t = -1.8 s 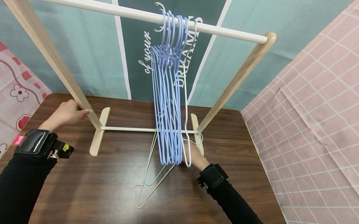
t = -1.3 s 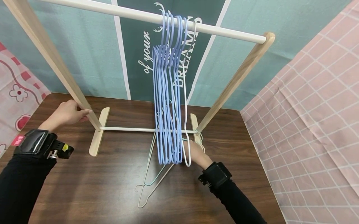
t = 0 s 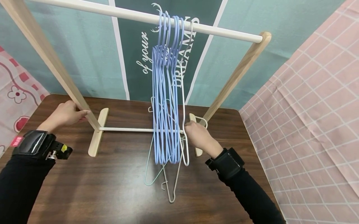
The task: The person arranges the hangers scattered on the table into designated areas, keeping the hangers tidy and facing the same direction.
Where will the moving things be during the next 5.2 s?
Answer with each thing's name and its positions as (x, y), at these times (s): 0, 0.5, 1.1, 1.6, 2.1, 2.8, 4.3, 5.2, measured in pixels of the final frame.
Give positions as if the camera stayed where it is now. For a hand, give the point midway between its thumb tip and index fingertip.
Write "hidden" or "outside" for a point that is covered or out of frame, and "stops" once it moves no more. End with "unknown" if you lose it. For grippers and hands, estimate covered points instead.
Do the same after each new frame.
beige wire hanger: (174, 144) (184, 138) (184, 136) (189, 132) (194, 128) (196, 130) (194, 130) (199, 127)
right hand: (192, 135) (203, 128) (205, 121) (208, 115) (210, 113) (215, 102) (224, 86) (220, 71)

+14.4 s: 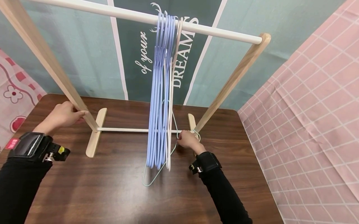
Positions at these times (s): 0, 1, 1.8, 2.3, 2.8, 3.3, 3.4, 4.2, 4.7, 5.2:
mint green wire hanger: (170, 142) (169, 146) (165, 141) (168, 139) (171, 138) (176, 137) (176, 137) (180, 129) (184, 121) (188, 113)
right hand: (183, 144) (181, 147) (177, 140) (175, 136) (178, 135) (180, 134) (180, 134) (185, 128) (190, 120) (195, 109)

